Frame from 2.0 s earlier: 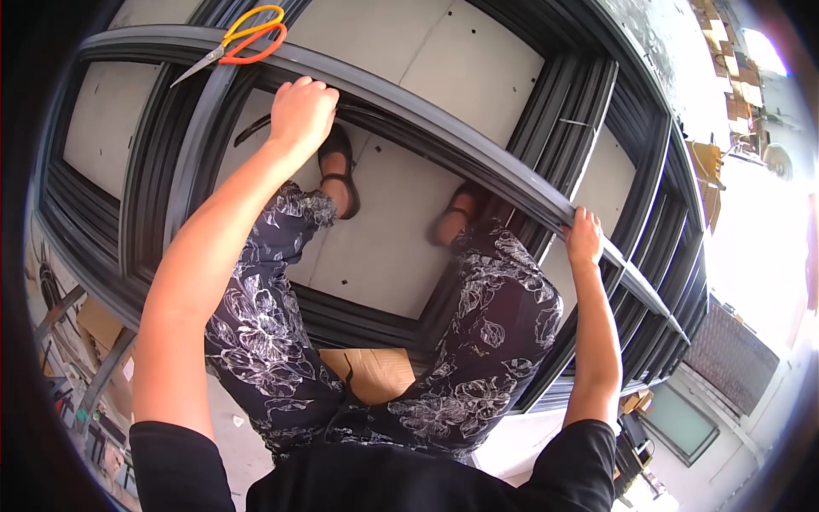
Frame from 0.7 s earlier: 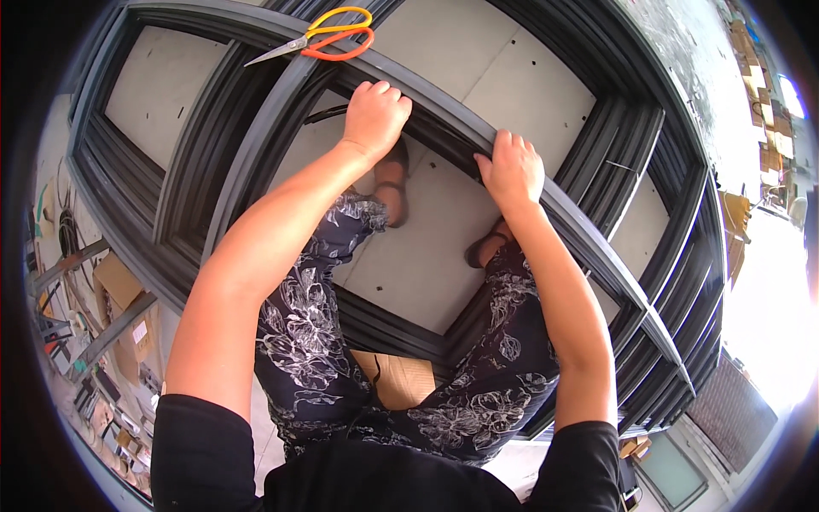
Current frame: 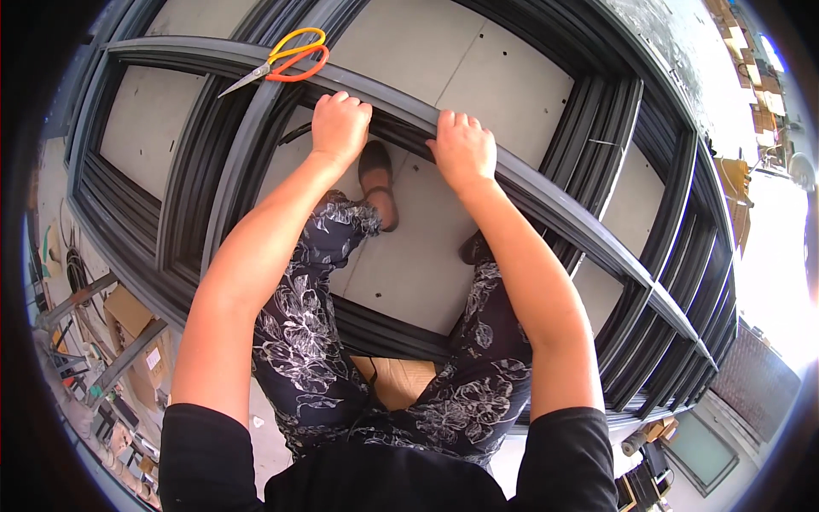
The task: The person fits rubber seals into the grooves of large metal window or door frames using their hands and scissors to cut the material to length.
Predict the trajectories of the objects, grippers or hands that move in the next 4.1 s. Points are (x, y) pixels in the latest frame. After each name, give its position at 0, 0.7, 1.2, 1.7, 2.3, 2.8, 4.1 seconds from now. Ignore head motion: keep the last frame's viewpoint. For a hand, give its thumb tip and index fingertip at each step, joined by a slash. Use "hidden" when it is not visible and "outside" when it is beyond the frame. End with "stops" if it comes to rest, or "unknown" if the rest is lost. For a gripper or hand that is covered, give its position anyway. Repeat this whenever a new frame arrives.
black rubber seal strip: (394, 125) (358, 117) (352, 124) (329, 94) (329, 95) (326, 116) (329, 103)
left hand: (362, 119)/(359, 120) (345, 125)/(341, 132) (315, 113)/(319, 115) (328, 111)/(319, 111) (313, 122)/(304, 116) (285, 96)/(294, 104) (311, 91)/(306, 114)
right hand: (434, 144)/(454, 129) (540, 206)/(556, 189) (541, 206)/(555, 187) (546, 205)/(556, 185) (471, 153)/(481, 133) (389, 136)/(385, 103) (347, 111)/(364, 114)

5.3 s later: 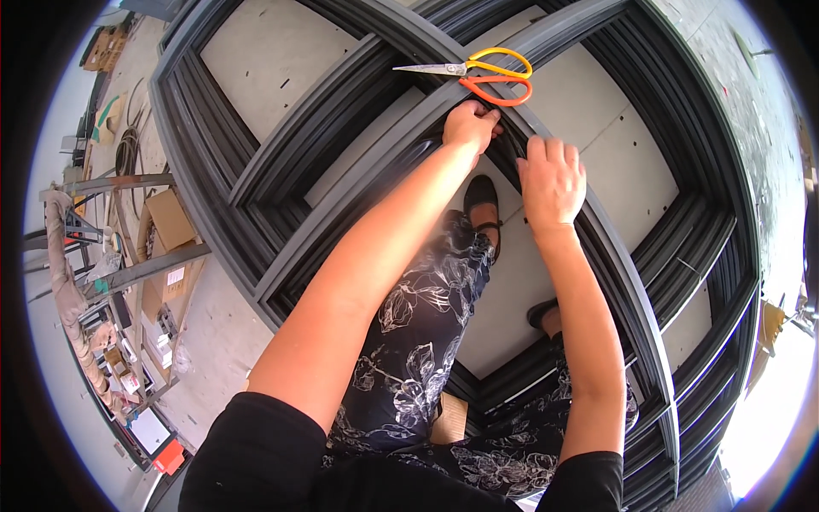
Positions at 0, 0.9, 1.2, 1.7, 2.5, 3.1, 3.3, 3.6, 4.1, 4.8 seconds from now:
black rubber seal strip: (504, 134) (491, 126) (498, 129) (511, 143) (535, 177) (535, 172) (538, 173) (538, 175) (545, 182) (552, 187)
left hand: (498, 113)/(494, 118) (484, 126)/(482, 105) (490, 135)/(490, 98) (497, 138)/(495, 106) (522, 149)/(516, 145) (524, 146)/(520, 148) (526, 146)/(521, 146) (528, 151)/(521, 149) (535, 158)/(529, 160) (538, 157)/(534, 163)
right hand: (525, 161)/(538, 148) (505, 123)/(535, 124) (502, 122)/(534, 122) (522, 140)/(542, 127) (560, 191)/(544, 199) (556, 197)/(546, 194) (560, 195)/(550, 190) (559, 197)/(548, 191) (561, 194)/(551, 193) (566, 200)/(592, 183)

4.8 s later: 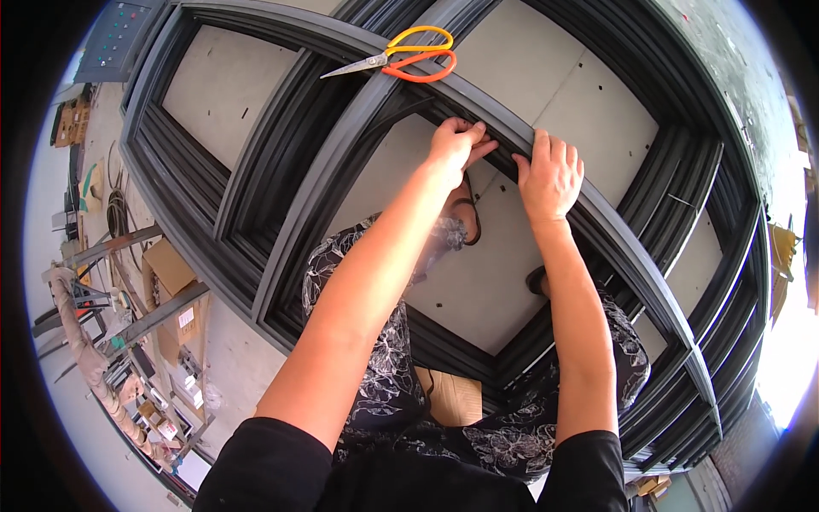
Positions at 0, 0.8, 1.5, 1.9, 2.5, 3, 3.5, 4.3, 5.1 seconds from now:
black rubber seal strip: (502, 148) (498, 152) (479, 142) (467, 135) (460, 132) (468, 133) (497, 147) (493, 140) (487, 147)
left hand: (480, 122)/(479, 129) (483, 120)/(481, 126) (457, 110)/(460, 113) (446, 108)/(453, 106) (445, 113)/(453, 113) (444, 121)/(457, 107) (459, 117)/(461, 104) (466, 113)/(492, 92) (474, 131)/(496, 97)
right hand: (519, 158)/(540, 133) (523, 150)/(530, 120) (512, 132)/(514, 110) (496, 122)/(499, 97) (476, 120)/(487, 89) (473, 123)/(489, 93) (521, 165)/(536, 121) (524, 148)/(523, 114) (504, 152)/(524, 127)

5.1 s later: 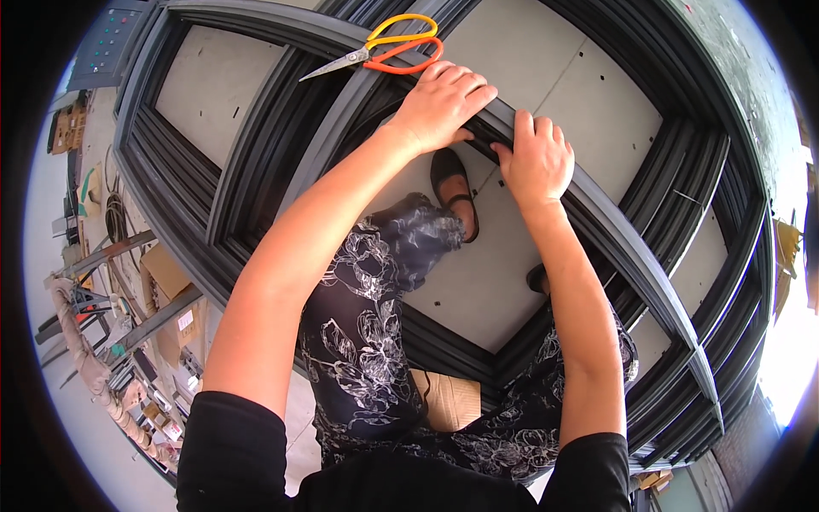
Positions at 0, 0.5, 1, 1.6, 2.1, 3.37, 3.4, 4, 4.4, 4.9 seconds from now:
black rubber seal strip: (482, 142) (484, 139) (483, 141) (486, 140) (491, 139) (458, 124) (463, 125) (413, 101) stops
left hand: (468, 126)/(491, 88) (475, 124)/(486, 89) (472, 117)/(485, 90) (469, 100)/(482, 84) (461, 99)/(475, 81) (434, 98)/(422, 88) (435, 98)/(422, 89) (444, 110)/(432, 91) (349, 125)/(340, 115) (352, 111)/(350, 99)
right hand: (500, 147)/(522, 120) (494, 140)/(519, 125) (497, 137)/(519, 126) (504, 144)/(534, 138) (525, 160)/(543, 147) (560, 193)/(574, 163) (560, 194)/(575, 160) (536, 158)/(544, 127) (515, 137)/(516, 103) (465, 113)/(476, 76)

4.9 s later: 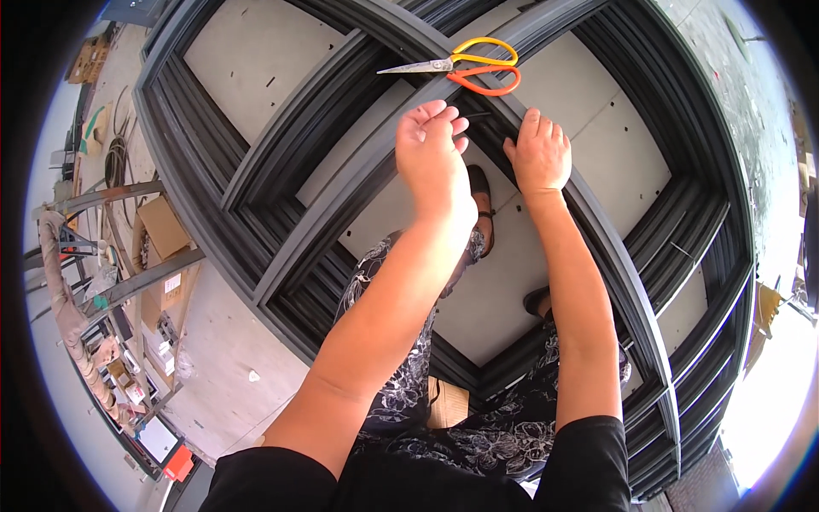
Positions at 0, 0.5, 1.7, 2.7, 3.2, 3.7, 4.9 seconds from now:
black rubber seal strip: (489, 118) (489, 118) (489, 118) (489, 118) (489, 118) (489, 118) (638, 381)
left hand: (440, 117)/(438, 105) (447, 105)/(442, 92) (513, 141)/(515, 134) (538, 276)/(540, 274) (545, 275)/(546, 277) (582, 317)/(583, 309) (632, 384)/(632, 375)
right hand: (512, 140)/(533, 111) (509, 136)/(536, 113) (594, 248)/(595, 245) (619, 409)/(633, 402) (601, 422)/(603, 405) (551, 439)/(547, 424) (622, 392)/(620, 395)

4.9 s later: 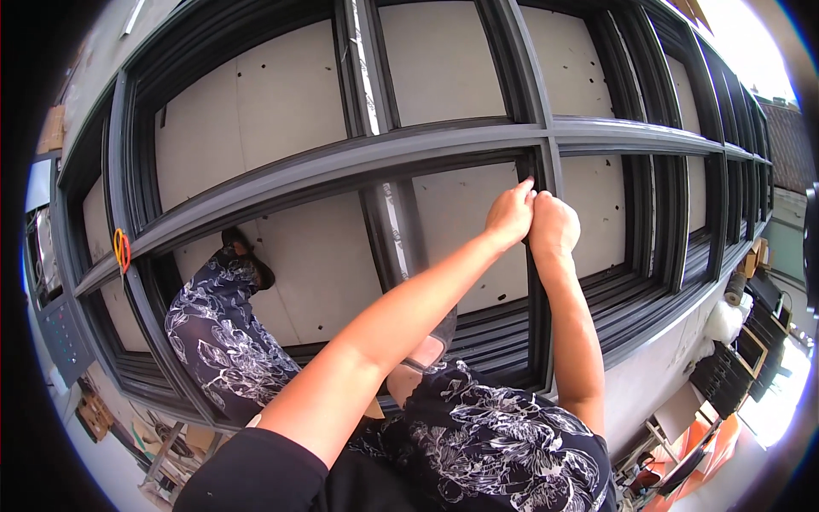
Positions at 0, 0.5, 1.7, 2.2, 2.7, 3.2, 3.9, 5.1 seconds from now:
black rubber seal strip: (530, 182) (534, 188) (538, 195) (533, 207) (530, 213) (526, 207) (527, 210) (531, 225)
left hand: (531, 191)/(529, 180) (530, 186)/(528, 176) (537, 191)/(530, 170) (516, 181)/(521, 162) (509, 177)/(522, 158) (517, 200)/(511, 194) (524, 198)/(525, 202) (527, 217)/(527, 218)
right hand: (537, 209)/(538, 216) (542, 205)/(545, 212) (537, 158)/(559, 162) (535, 162)/(559, 158) (534, 164)/(559, 157) (533, 163)/(556, 161) (533, 171)/(560, 159) (536, 190)/(560, 180)

